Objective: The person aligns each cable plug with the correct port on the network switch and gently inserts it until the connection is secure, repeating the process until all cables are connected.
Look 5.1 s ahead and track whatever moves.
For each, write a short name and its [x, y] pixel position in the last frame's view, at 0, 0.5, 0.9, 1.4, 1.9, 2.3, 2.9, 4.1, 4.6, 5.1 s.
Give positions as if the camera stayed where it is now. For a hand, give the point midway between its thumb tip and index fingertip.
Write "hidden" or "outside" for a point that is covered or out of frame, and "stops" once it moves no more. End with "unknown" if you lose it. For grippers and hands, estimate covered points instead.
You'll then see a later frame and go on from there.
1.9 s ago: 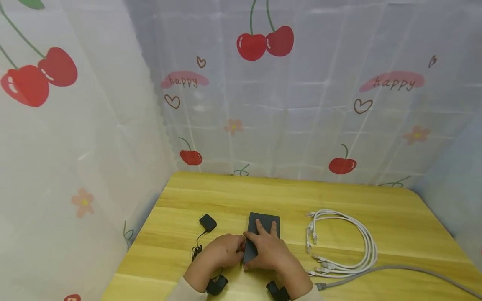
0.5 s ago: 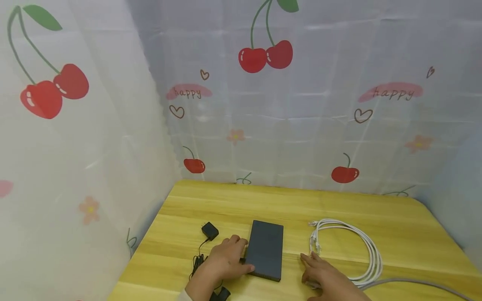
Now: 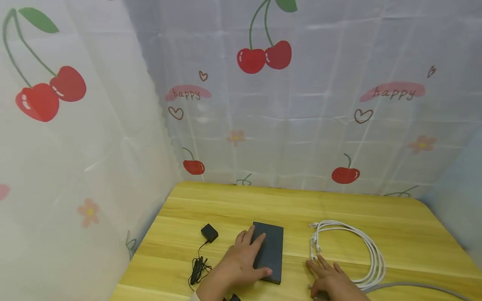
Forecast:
gray ethernet cable: [399, 283] [383, 289] [376, 289] [372, 292] [368, 290] [363, 288] [365, 282] [359, 279] [357, 283] [355, 283]
left hand: [272, 250] [291, 265] [302, 276] [303, 277] [301, 273] [295, 262] [287, 266] [284, 249] unknown
right hand: [312, 300] [301, 282] [303, 273] [302, 277] [299, 273] [299, 269] [301, 262] [296, 259] [290, 265] [288, 266]

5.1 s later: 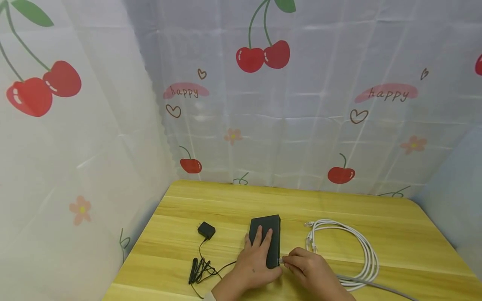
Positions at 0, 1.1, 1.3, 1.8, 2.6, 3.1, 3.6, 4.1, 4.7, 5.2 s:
gray ethernet cable: [350, 278] [356, 276] [356, 275] [356, 275] [354, 278] [353, 281] [353, 287] stops
left hand: [280, 245] [282, 247] [282, 247] [282, 248] [282, 250] [284, 253] [284, 261] stops
right hand: [284, 264] [285, 265] [285, 266] [284, 267] [284, 267] [283, 271] [293, 274] [309, 281] stops

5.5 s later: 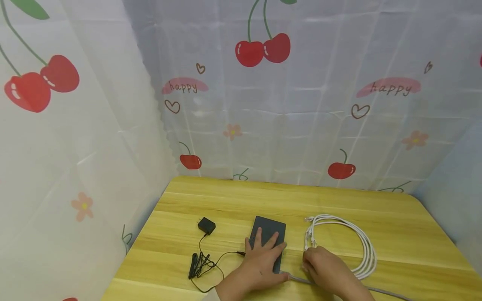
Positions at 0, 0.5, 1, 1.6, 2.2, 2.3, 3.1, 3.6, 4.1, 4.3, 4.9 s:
left hand: [292, 259] [300, 261] [297, 260] [292, 256] [291, 255] [291, 254] [283, 256] [285, 250] [286, 250] [286, 250] [288, 254]
right hand: [305, 267] [296, 260] [293, 258] [292, 259] [293, 255] [294, 254] [296, 258] [295, 257] [293, 261] [293, 261] [291, 264]

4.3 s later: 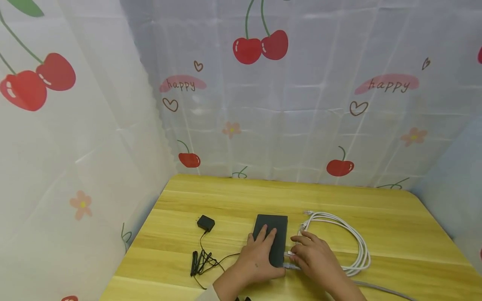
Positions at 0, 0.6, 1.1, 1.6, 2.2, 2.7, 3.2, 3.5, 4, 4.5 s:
left hand: [285, 247] [288, 250] [288, 252] [287, 257] [286, 261] [290, 256] [292, 250] stops
right hand: [292, 258] [290, 261] [288, 262] [293, 260] [299, 266] [298, 255] [292, 250] stops

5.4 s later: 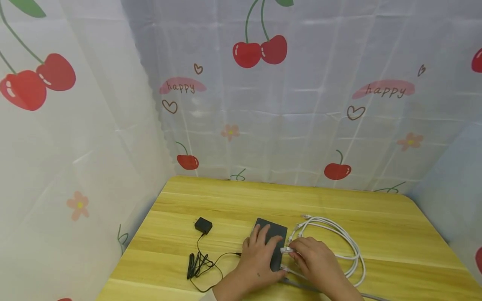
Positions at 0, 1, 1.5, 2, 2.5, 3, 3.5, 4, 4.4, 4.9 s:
right hand: [290, 252] [296, 248] [298, 245] [301, 245] [304, 245] [305, 247] [304, 248] [305, 248] [302, 250] [301, 254]

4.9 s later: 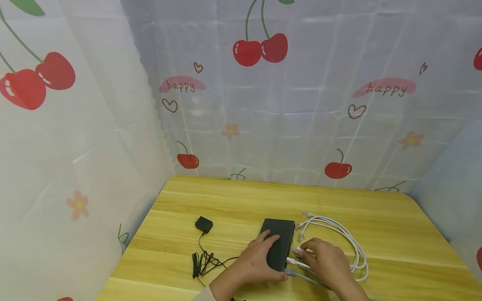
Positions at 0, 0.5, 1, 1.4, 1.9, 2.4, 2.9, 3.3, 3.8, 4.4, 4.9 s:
dark gray network switch: [276, 245] [276, 246] [276, 245] [276, 246] [276, 246] [276, 246] [275, 246] [271, 250] [270, 252] [265, 251] [265, 249]
right hand: [302, 253] [300, 255] [299, 256] [299, 257] [297, 256] [295, 256] [294, 258] [303, 258] [305, 268] [308, 257] [302, 251]

